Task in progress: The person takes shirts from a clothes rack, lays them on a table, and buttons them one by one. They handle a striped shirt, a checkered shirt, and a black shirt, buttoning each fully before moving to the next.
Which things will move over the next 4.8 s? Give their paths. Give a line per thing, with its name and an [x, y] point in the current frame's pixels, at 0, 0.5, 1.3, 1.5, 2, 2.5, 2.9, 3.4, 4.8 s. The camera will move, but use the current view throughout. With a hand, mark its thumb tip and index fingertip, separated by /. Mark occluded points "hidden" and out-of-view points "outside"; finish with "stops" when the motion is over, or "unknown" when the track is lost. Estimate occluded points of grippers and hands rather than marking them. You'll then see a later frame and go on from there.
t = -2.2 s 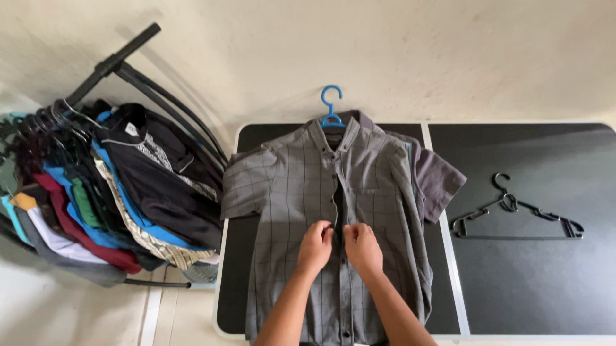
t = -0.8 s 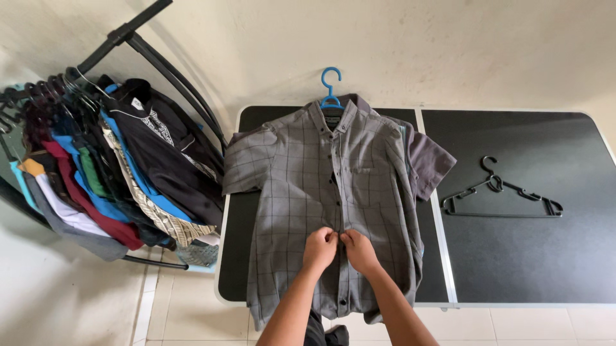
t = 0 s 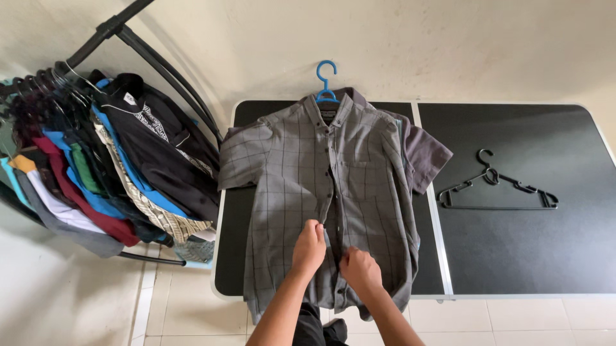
left hand: [321, 224]/[317, 225] [348, 287]/[338, 284] [337, 271]/[331, 266] [333, 271]/[335, 266] [340, 282]/[335, 277] [339, 271]/[336, 269] [338, 284]/[337, 279] [328, 270]/[320, 265] [325, 135]/[312, 135]
right hand: [343, 257]/[348, 258] [353, 253]/[356, 252] [334, 284]/[343, 282] [335, 280]/[341, 274] [345, 274]/[343, 279] [346, 271]/[345, 271] [347, 278]/[350, 280] [350, 263]/[360, 267] [338, 142]/[332, 121]

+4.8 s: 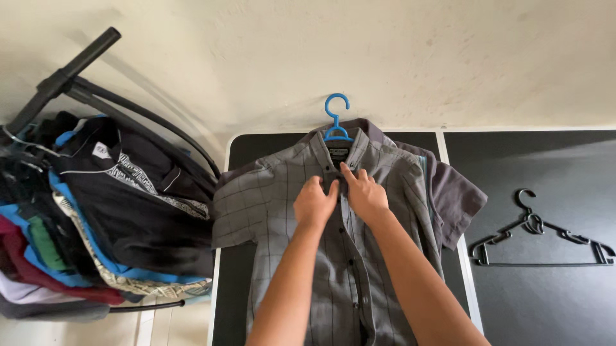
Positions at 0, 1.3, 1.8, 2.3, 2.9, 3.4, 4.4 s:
gray checkered shirt: [342, 248] [334, 242] [331, 243] [328, 242] [328, 243] [332, 240] [326, 243]
left hand: [336, 183]/[320, 181] [298, 160]/[290, 163] [298, 166]/[281, 163] [288, 161]/[272, 161] [270, 168]/[263, 158] [282, 167]/[272, 158] [271, 164]/[278, 157]
right hand: [352, 190]/[345, 164] [361, 172]/[361, 165] [313, 176]/[304, 144] [324, 173]/[308, 141] [318, 165]/[310, 146] [303, 171]/[296, 151] [303, 177]/[294, 137]

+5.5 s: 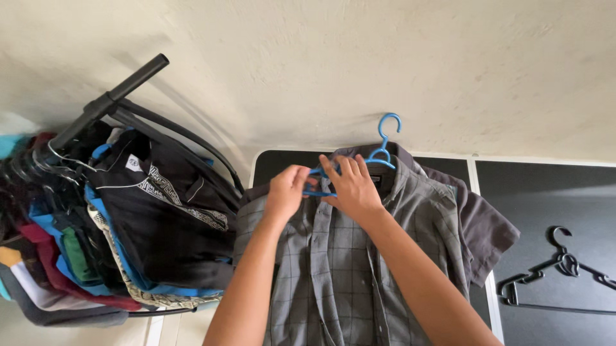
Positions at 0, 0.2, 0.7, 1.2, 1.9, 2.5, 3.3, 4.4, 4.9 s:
blue plastic hanger: [377, 164] [353, 170] [315, 164] [377, 198] [540, 256] [556, 277] [575, 279] [561, 280] [538, 270]
black plastic hanger: [570, 276] [570, 276] [570, 276] [570, 276] [570, 276] [570, 276] [591, 282] [576, 289] [559, 292]
left hand: [307, 170]/[311, 173] [277, 169]/[283, 171] [228, 188]/[241, 189] [292, 211]/[301, 211] [470, 269]/[468, 262] [519, 314]/[496, 278] [521, 298]/[521, 280] [492, 319]/[496, 307] [355, 344]/[343, 325]
right hand: [325, 203]/[322, 155] [323, 209]/[338, 148] [361, 204]/[367, 159] [441, 237]/[452, 196] [598, 302]/outside [607, 322]/outside [607, 330]/outside [531, 308]/[575, 300] [394, 312]/[413, 287]

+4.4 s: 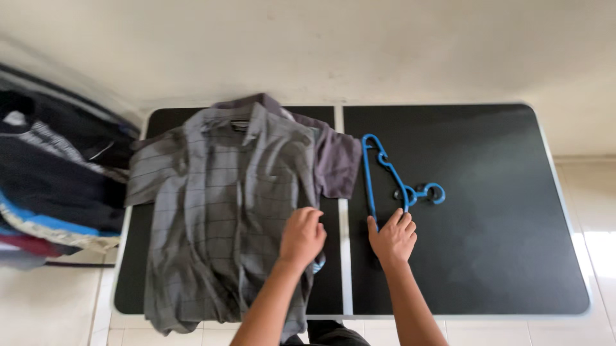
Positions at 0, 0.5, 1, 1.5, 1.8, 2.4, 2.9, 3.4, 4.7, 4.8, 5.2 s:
blue plastic hanger: [397, 195] [397, 171] stops
black embroidered shirt on wire hanger: [60, 161] [60, 161] [60, 161] [60, 161] [60, 161] [73, 153] [45, 154] [47, 184] [64, 298] [65, 310] [101, 321]
left hand: [319, 225]/[319, 215] [201, 255]/[188, 240] [64, 257]/[50, 247] outside outside outside outside outside outside outside outside
right hand: [368, 219]/[402, 209] [235, 227]/[253, 206] [113, 219]/[129, 205] [5, 215]/[24, 207] outside/[4, 185] outside/[1, 158] outside outside [24, 314]/[56, 302] [29, 328]/[65, 319] [91, 325]/[119, 320]

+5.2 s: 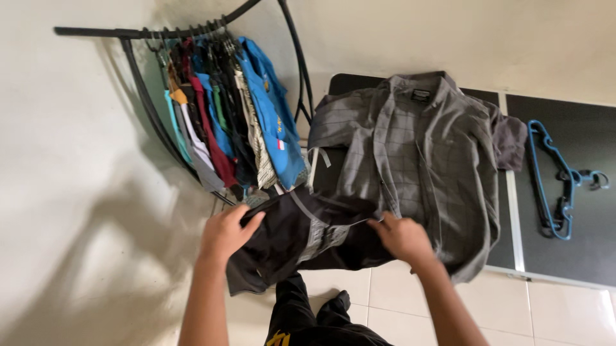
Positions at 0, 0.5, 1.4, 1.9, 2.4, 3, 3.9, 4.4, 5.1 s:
black embroidered shirt on wire hanger: [313, 240] [418, 229] [445, 146] [434, 134] [415, 155] [415, 151] [423, 138] [421, 143] [424, 143]
left hand: [261, 214]/[247, 212] [345, 188]/[318, 192] [397, 72]/[374, 81] [389, 65]/[370, 74] [373, 99]/[366, 99] [401, 118]/[398, 97] [407, 101]/[407, 85] [415, 97]/[416, 93] [423, 92]/[426, 85]
right hand: [371, 222]/[387, 225] [486, 201]/[507, 213] [514, 81]/[529, 92] [487, 71]/[503, 84] [454, 109]/[463, 108] [456, 136]/[463, 135] [466, 94]/[469, 90] [418, 106]/[424, 109] [419, 107]/[422, 109]

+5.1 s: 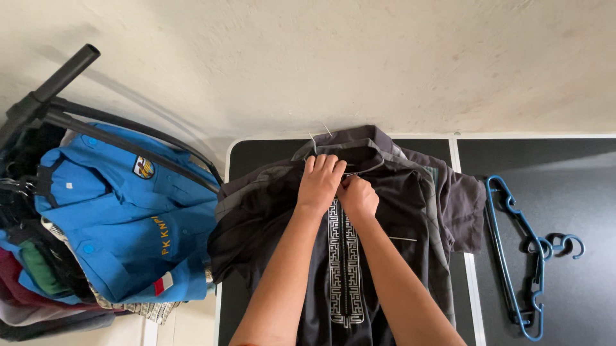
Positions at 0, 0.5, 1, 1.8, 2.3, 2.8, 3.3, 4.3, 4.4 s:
left hand: [336, 176]/[340, 165] [331, 178]/[338, 167] [340, 173]/[337, 174] [338, 178]/[336, 179] [319, 175]/[320, 172] [335, 199]/[316, 198] [339, 204]/[332, 208] [337, 202]/[329, 206] [336, 200]/[330, 204]
right hand: [339, 187]/[344, 187] [344, 183]/[344, 184] [346, 183]/[345, 185] [342, 189]/[338, 197] [341, 199]/[345, 212] [345, 206]/[345, 218] [343, 210]/[345, 220] [347, 208]/[337, 222] [344, 211]/[337, 223]

